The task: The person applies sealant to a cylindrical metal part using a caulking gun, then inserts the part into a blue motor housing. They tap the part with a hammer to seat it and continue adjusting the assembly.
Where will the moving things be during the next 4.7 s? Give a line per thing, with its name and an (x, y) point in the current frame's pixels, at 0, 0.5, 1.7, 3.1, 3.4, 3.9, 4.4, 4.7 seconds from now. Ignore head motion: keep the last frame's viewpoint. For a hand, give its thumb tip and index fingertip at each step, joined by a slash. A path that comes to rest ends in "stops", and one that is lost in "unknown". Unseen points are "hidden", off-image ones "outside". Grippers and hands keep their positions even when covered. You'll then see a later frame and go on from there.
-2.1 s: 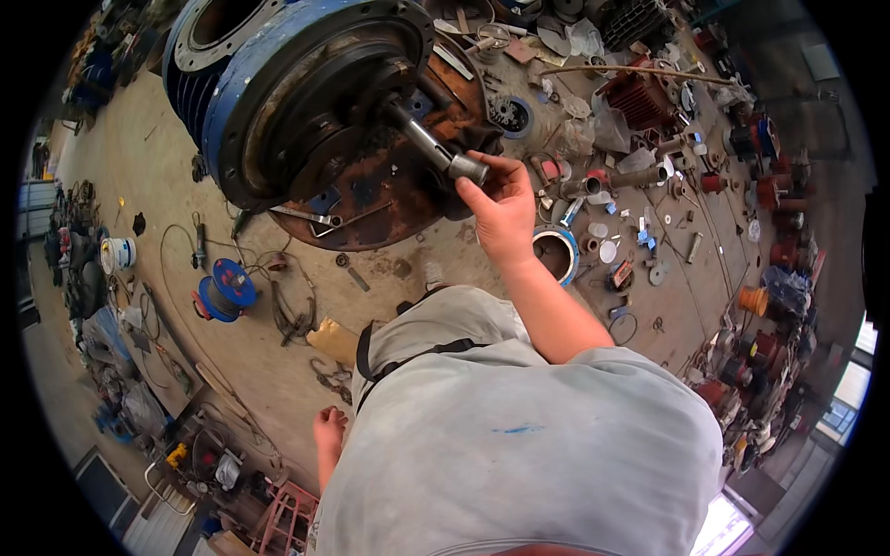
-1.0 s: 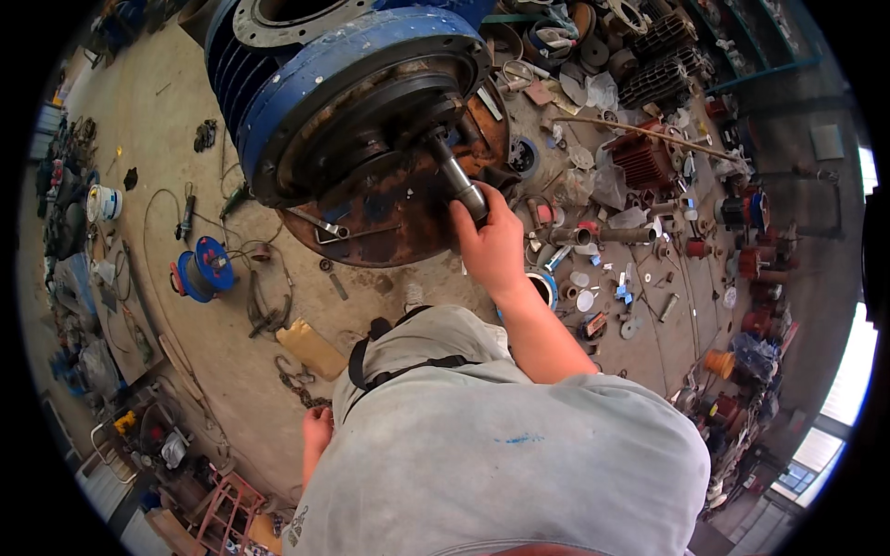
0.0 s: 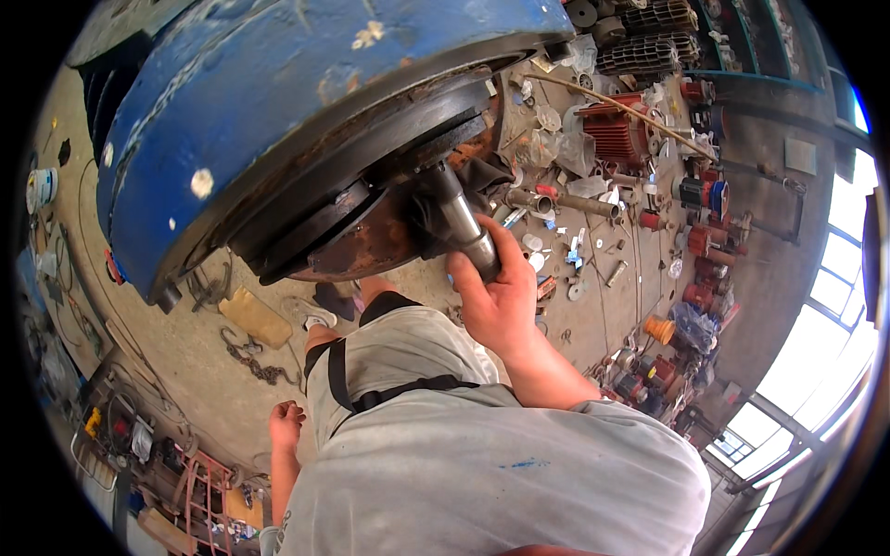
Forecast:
cylindrical steel sleeve: (477, 253) (472, 253) (507, 303) outside outside outside outside outside
left hand: (293, 404)/(295, 404) (281, 392)/(283, 391) (265, 371)/(260, 358) outside outside outside outside outside
right hand: (450, 259)/(468, 223) (451, 257)/(461, 225) (490, 321)/(499, 275) outside outside outside outside outside

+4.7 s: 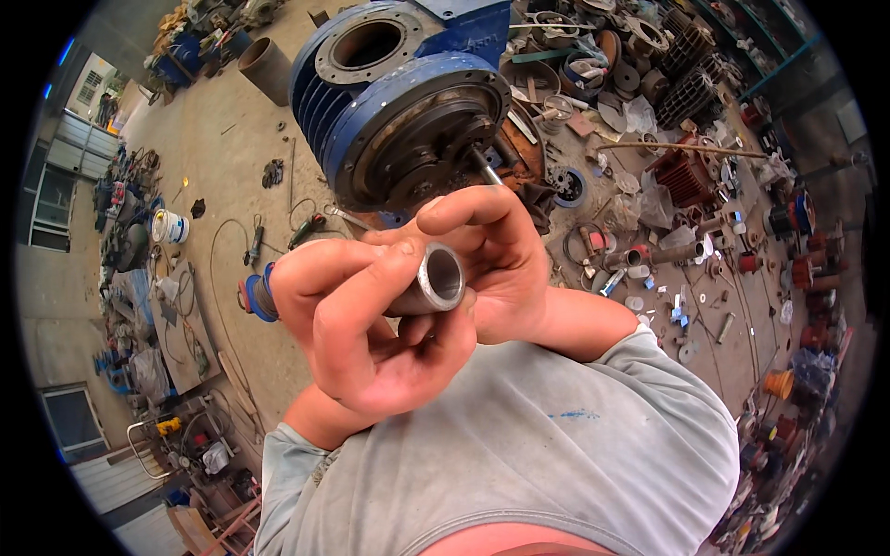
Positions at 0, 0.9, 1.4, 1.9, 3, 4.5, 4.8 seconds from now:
cylindrical steel sleeve: (426, 279) (419, 275) (468, 304) (519, 267) (514, 271) (512, 291) (507, 304)
left hand: (437, 294)/(398, 245) (440, 291)/(417, 237) (478, 318)/(470, 292) (507, 300)/(505, 240) (520, 291)/(512, 243) (503, 321)/(491, 275) (471, 316)/(476, 296)
right hand: (421, 333)/(432, 219) (416, 307)/(442, 264) (467, 329)/(479, 293) (539, 270)/(505, 260) (546, 261)/(484, 267) (523, 321)/(496, 260) (513, 339)/(490, 274)

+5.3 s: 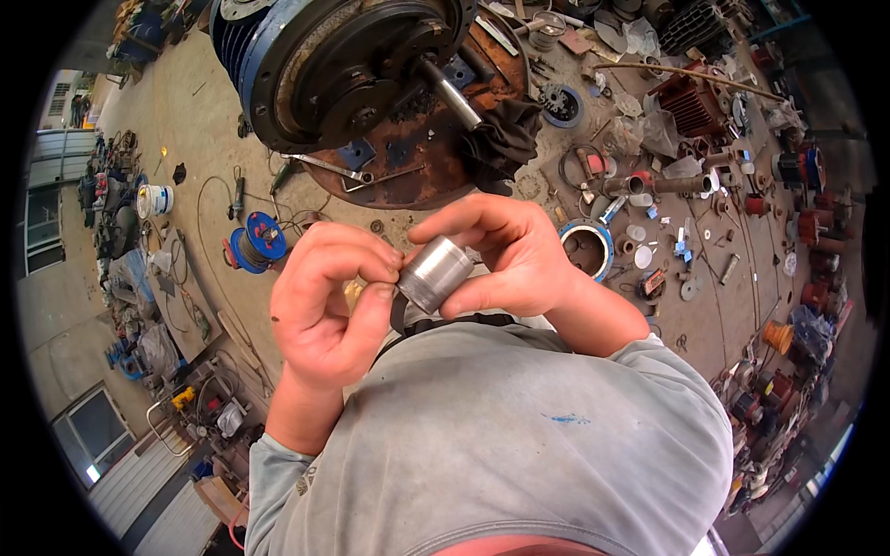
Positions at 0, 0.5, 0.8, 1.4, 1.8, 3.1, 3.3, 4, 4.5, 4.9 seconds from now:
cylindrical steel sleeve: (435, 274) (421, 261) (419, 265) (435, 282) (438, 295) (486, 142) (479, 138) (476, 132) (474, 127) (471, 123)
left hand: (383, 283)/(380, 272) (316, 255)/(363, 269) (365, 262)/(413, 253) (427, 311)/(422, 263) (438, 327)/(414, 262) (267, 48)/(231, 35) (257, 55)/(230, 37) (277, 73)/(238, 44) (271, 80)/(241, 47) (278, 70)/(246, 39)
right hand: (444, 315)/(418, 231) (430, 295)/(419, 225) (427, 298)/(419, 227) (450, 314)/(442, 245) (456, 320)/(447, 257) (474, 156)/(502, 140) (467, 151)/(495, 133) (454, 139)/(478, 115) (449, 129)/(471, 112) (444, 122)/(467, 119)

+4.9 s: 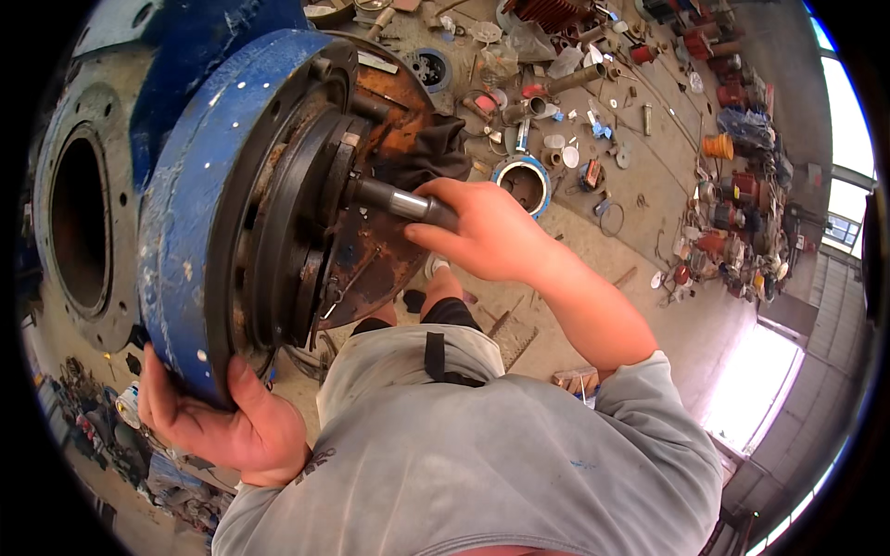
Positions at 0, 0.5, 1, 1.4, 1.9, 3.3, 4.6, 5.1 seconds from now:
cylindrical steel sleeve: (441, 214) (513, 248) (555, 269) (536, 318) hidden hidden hidden hidden
left hand: (226, 357)/(142, 343) (224, 336)/(149, 329) (202, 357)/(133, 361) (481, 382)/(450, 359) (388, 408)/(366, 397) (652, 355)/(704, 300) (436, 461)/(429, 463) (296, 452)/(297, 449)
right hand: (417, 234)/(426, 205) (512, 257)/(526, 238) (549, 285)/(546, 260) (541, 341)/(525, 280) unknown

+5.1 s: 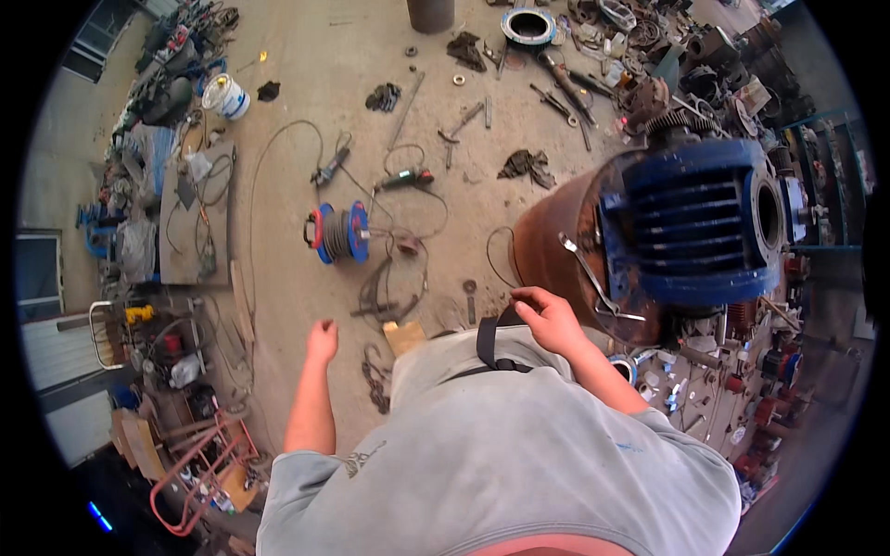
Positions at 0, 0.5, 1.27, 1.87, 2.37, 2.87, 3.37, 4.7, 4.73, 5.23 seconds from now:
left hand: (337, 325)/(334, 322) (320, 273)/(318, 277) (263, 132)/(264, 137) (282, 22)/(284, 27) outside outside outside outside outside outside
right hand: (523, 306)/(519, 295) (480, 121)/(480, 120) (421, 24)/(427, 30) outside outside outside outside outside outside outside

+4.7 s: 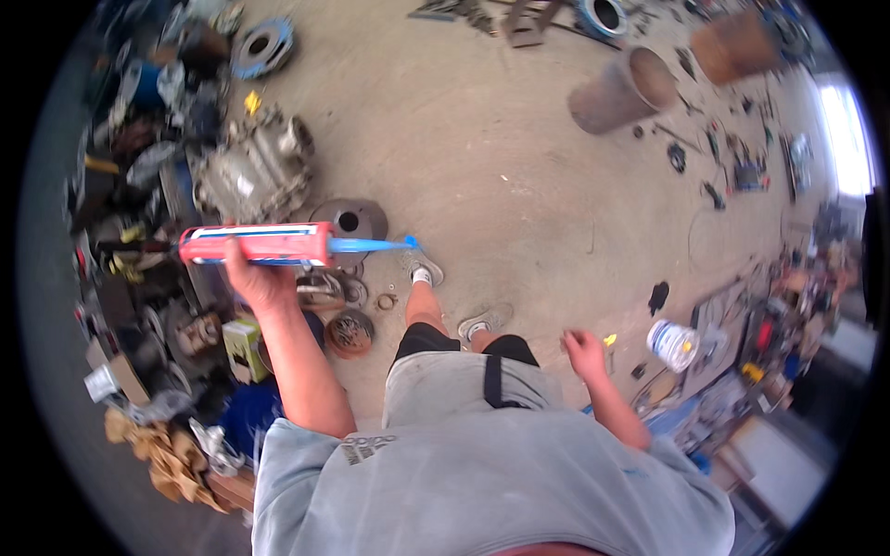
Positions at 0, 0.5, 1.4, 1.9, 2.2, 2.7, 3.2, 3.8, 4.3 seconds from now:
red caulking gun with sealant cartridge: (253, 245) (690, 399) (769, 122) (796, 166) (812, 187) (820, 186) (822, 190) (817, 259) (830, 239)
small blue nozzle plug: (412, 242) (706, 367) hidden hidden hidden (775, 330) hidden hidden hidden
left hand: (229, 239)/(237, 220) (728, 491)/(770, 377) (808, 91)/(787, 67) (823, 163)/(807, 131) (833, 188)/(821, 164) (834, 184)/(827, 175) (821, 200)/(825, 189) (818, 259)/(819, 254) (830, 240)/(832, 239)
right hand: (568, 338)/(568, 337) (722, 440)/(750, 415) (790, 350)/(798, 339) (767, 329)/(757, 324) (746, 356)/(742, 353) (775, 334)/(774, 331) (794, 325)/(790, 325) (813, 291)/(812, 294) (832, 257)/(831, 252)

